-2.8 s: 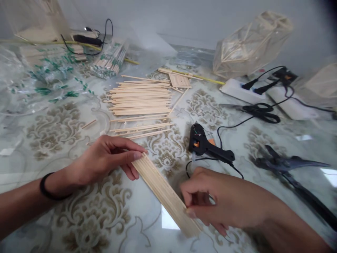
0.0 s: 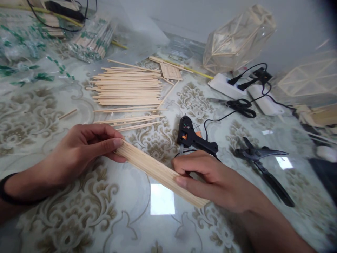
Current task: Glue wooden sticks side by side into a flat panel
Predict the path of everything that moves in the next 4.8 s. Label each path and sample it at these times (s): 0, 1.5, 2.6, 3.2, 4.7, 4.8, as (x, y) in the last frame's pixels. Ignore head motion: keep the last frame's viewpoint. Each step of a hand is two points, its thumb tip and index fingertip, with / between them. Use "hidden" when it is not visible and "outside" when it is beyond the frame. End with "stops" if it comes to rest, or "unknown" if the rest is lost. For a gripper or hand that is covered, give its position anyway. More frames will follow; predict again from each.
flat panel of glued wooden sticks: (160, 173) (157, 175) (158, 180) (157, 191) (153, 193) (153, 192)
left hand: (127, 142)/(123, 145) (125, 146)/(122, 150) (125, 148)/(123, 151) (129, 154)/(125, 159) (129, 158)/(126, 160) (128, 157)/(125, 160)
right hand: (173, 177)/(201, 183) (170, 178)/(194, 186) (170, 189)/(190, 194) (168, 200)/(194, 201) (171, 206)/(179, 203) (172, 204)/(172, 199)

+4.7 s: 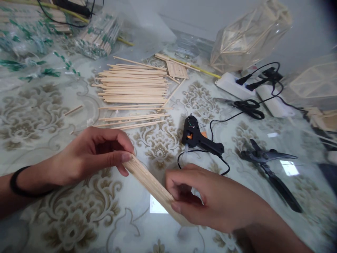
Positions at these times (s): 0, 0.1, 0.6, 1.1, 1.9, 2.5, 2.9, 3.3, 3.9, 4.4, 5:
flat panel of glued wooden sticks: (158, 192) (158, 191) (154, 196) (151, 206) (156, 193) (155, 194) (154, 195) (158, 196) (154, 201) (156, 202) (159, 205)
left hand: (135, 156)/(131, 158) (134, 155)/(130, 158) (134, 154)/(130, 158) (136, 160)/(132, 165) (136, 152)/(131, 155) (135, 151)/(131, 153) (135, 152)/(131, 156) (137, 154)/(132, 158) (136, 153)/(131, 158) (135, 153)/(131, 158) (136, 156)/(131, 162)
right hand: (175, 206)/(184, 203) (176, 203)/(177, 198) (165, 214)/(189, 215) (157, 192)/(173, 201) (163, 202)/(193, 204) (161, 211)/(189, 212) (158, 204)/(185, 207) (162, 198)/(190, 203) (151, 205)/(180, 205) (152, 203)/(183, 205) (152, 191)/(185, 200)

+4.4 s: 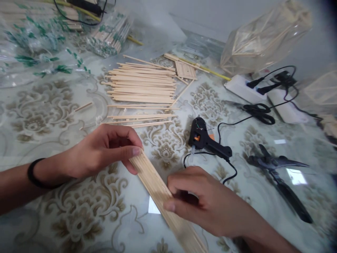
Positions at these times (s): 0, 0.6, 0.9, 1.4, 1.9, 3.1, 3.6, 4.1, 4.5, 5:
flat panel of glued wooden sticks: (164, 201) (167, 204) (164, 203) (168, 203) (204, 248) (186, 217) (182, 218) (182, 216) (183, 222) (181, 222)
left hand: (144, 151)/(139, 156) (144, 154)/(140, 160) (145, 153)/(141, 159) (147, 158)/(142, 164) (164, 172)/(152, 175) (161, 163)/(154, 172) (162, 167)/(154, 174) (161, 167)/(154, 174) (163, 173)/(157, 178) (166, 177)/(155, 178)
right hand: (159, 202)/(190, 206) (159, 190)/(193, 201) (156, 192)/(186, 200) (158, 188)/(186, 200) (170, 203)/(198, 207) (163, 180)/(185, 199) (164, 183)/(167, 200) (163, 182)/(181, 197) (158, 177)/(179, 195) (161, 175)/(177, 197)

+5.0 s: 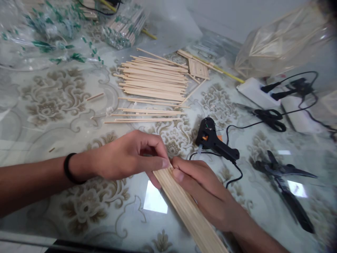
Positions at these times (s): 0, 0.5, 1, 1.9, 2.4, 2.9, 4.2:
flat panel of glued wooden sticks: (189, 213) (188, 215) (188, 214) (191, 218) (186, 216) (182, 213) (189, 212)
left hand: (177, 169)/(164, 170) (172, 168)/(166, 171) (172, 167)/(166, 171) (175, 176)/(165, 170) (169, 162)/(161, 168) (163, 161)/(157, 166) (175, 157)/(162, 171)
right hand: (170, 168)/(184, 191) (166, 171)/(183, 190) (167, 171)/(184, 187) (166, 175)/(185, 189) (163, 167)/(178, 186) (162, 167)/(171, 188) (161, 173)/(180, 191)

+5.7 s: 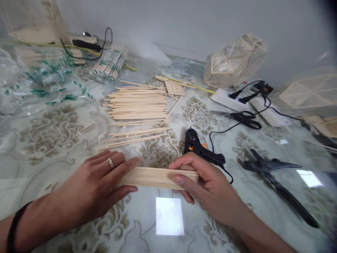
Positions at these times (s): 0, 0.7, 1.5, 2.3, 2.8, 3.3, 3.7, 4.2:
flat panel of glued wooden sticks: (157, 178) (155, 180) (150, 171) (150, 166) (150, 166) (152, 163) (154, 166) (155, 165)
left hand: (133, 187)/(140, 162) (125, 184)/(132, 171) (119, 152)/(104, 172) (114, 146)/(105, 170) (110, 146)/(105, 168) (121, 169)/(129, 162) (114, 173)/(131, 166) (117, 171)/(133, 166)
right hand: (171, 173)/(169, 173) (170, 193)/(166, 170) (171, 184)/(168, 164) (176, 170)/(170, 158) (176, 170)/(170, 158) (184, 161)/(173, 164) (192, 163)/(178, 158) (191, 163)/(177, 157)

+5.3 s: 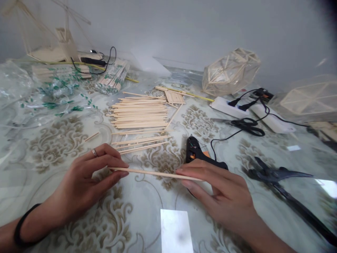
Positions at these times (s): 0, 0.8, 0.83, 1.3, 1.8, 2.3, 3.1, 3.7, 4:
flat panel of glued wooden sticks: (156, 174) (155, 179) (156, 179) (153, 179) (151, 198) (157, 207) (158, 198) stops
left hand: (122, 169)/(127, 171) (119, 164)/(105, 186) (119, 164)/(105, 186) (121, 164)/(102, 185) (133, 182)/(110, 199) (131, 180)/(108, 196) (134, 175)/(114, 193) (129, 174)/(110, 195) (129, 173)/(110, 194)
right hand: (184, 177)/(178, 178) (186, 172)/(187, 189) (186, 172)/(188, 190) (186, 171)/(185, 179) (155, 201)/(180, 222) (173, 216)/(171, 232) (164, 185)/(175, 209) (166, 185)/(163, 196) (168, 181)/(166, 192)

